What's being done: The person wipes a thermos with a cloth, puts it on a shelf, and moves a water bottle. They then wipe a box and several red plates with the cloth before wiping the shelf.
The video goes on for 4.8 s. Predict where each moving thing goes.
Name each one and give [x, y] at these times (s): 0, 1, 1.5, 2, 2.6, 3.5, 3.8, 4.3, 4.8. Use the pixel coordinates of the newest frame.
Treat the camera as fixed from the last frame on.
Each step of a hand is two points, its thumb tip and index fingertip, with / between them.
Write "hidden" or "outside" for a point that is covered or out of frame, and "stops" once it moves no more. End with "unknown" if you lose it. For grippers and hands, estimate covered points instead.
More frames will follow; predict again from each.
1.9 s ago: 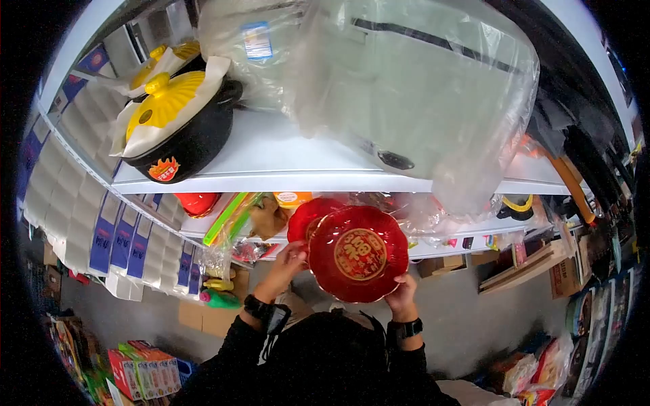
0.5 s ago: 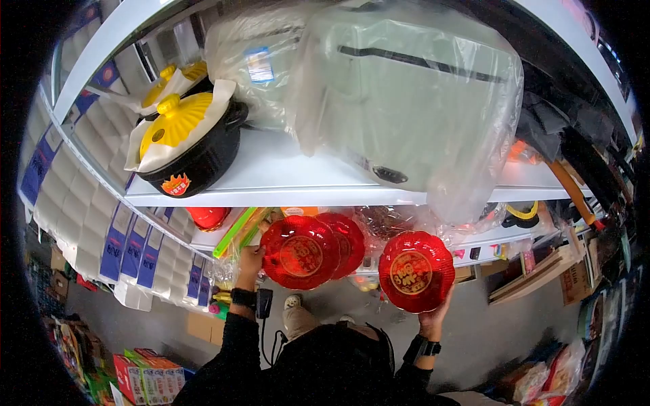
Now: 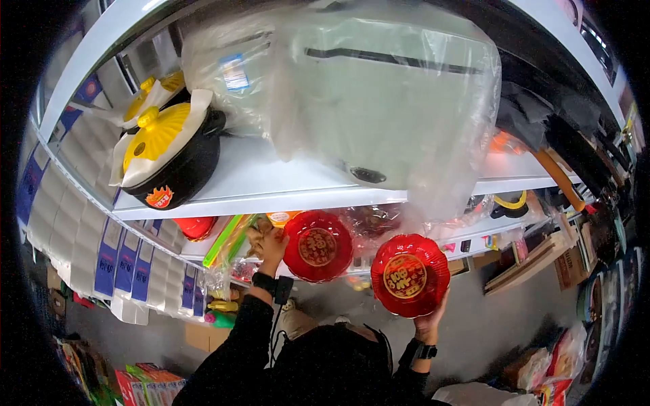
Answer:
red plate with gold emblem: [396, 264] [379, 255] [394, 265] [392, 267] [388, 269] [319, 250] [316, 251] [317, 249] [330, 243]
red plate with gold emblem: [317, 246] [317, 252] [318, 250] [321, 250] [318, 251] hidden hidden hidden [307, 257]
left hand: [287, 236]/[284, 231] [288, 266]/[281, 250] [288, 256]/[295, 258] [293, 263]/[295, 260] [296, 267]/[293, 260] [287, 263]/[292, 258] [298, 266]/[290, 255] [283, 258]/[292, 259] [289, 265]/[291, 261]

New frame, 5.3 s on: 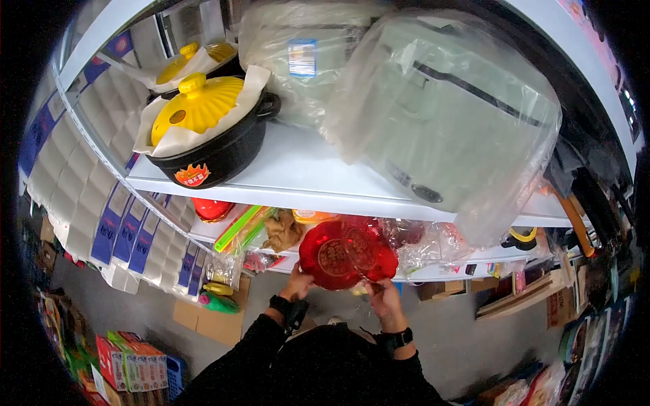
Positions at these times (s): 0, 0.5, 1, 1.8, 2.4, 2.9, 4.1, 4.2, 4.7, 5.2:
red plate with gold emblem: [366, 249] [331, 255] [335, 251] [333, 257] [450, 312] [462, 308] [449, 302] [444, 303] [417, 275] [398, 269]
clear plastic bag: [425, 246] [425, 246] [425, 246] [425, 246] [425, 246] [419, 259] [406, 248] [407, 250] [417, 260] [415, 276]
left hand: [313, 271]/[305, 259] [290, 254]/[312, 253] [301, 253]/[306, 252] [306, 261]/[303, 254] [406, 269]/[406, 246] [369, 263]/[374, 260] [375, 243]/[376, 233] [381, 232]/[380, 224] [373, 252]/[384, 238] [353, 279]/[361, 249]
right hand: [377, 279]/[371, 272] [315, 299]/[308, 304] [354, 262]/[372, 243] [359, 265]/[363, 247] [454, 348]/[461, 328] [469, 343]/[477, 326] [466, 334]/[465, 317] [463, 337]/[462, 319] [436, 299]/[441, 281] [412, 300]/[416, 282]

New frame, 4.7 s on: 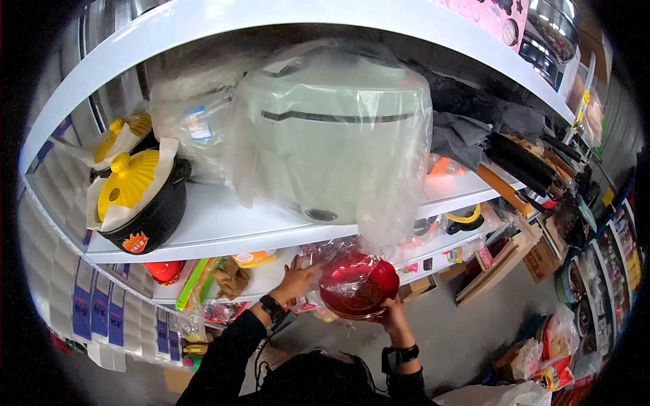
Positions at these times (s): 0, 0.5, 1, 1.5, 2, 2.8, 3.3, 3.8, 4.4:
red plate with gold emblem: [359, 286] [339, 287] [323, 305] [301, 309] [322, 300] [288, 306] [315, 273] [333, 254] [326, 257]
clear plastic bag: [343, 274] [331, 291] [322, 311] [309, 315] [322, 305] [291, 311] [318, 280] [336, 263] [333, 268]
left hand: [312, 277]/[319, 262] [294, 305]/[292, 277] [291, 321]/[298, 315] [270, 330]/[280, 319] [292, 317]/[297, 297] [261, 326]/[265, 317] [285, 291]/[291, 288] [306, 255]/[304, 258] [301, 259]/[301, 259]
right hand: [383, 303]/[385, 285] [360, 310]/[360, 293] [351, 327]/[350, 308] [358, 305]/[344, 307] [359, 296]/[359, 288] [343, 273]/[341, 268] [386, 280]/[391, 272] [390, 305]/[390, 300] [370, 307]/[370, 303]

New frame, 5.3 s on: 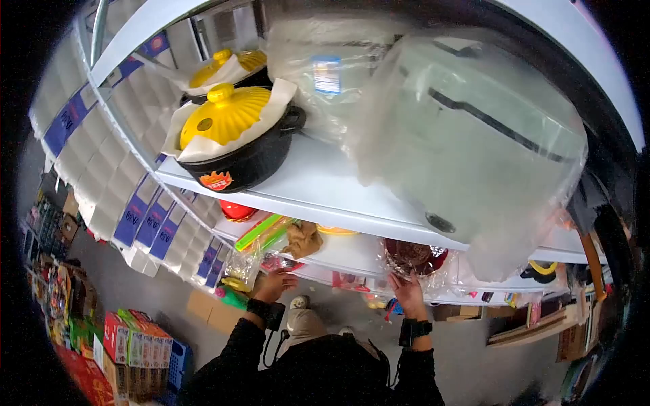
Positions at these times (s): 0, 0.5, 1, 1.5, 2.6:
left hand: [288, 275]/[292, 272] [306, 254]/[306, 235] [301, 259]/[306, 248] [296, 265]/[306, 255] [299, 256]/[309, 247]
right hand: [415, 271]/[398, 270] [395, 299]/[390, 295] [317, 272]/[321, 260] [304, 262]/[307, 255] [306, 262]/[309, 251]

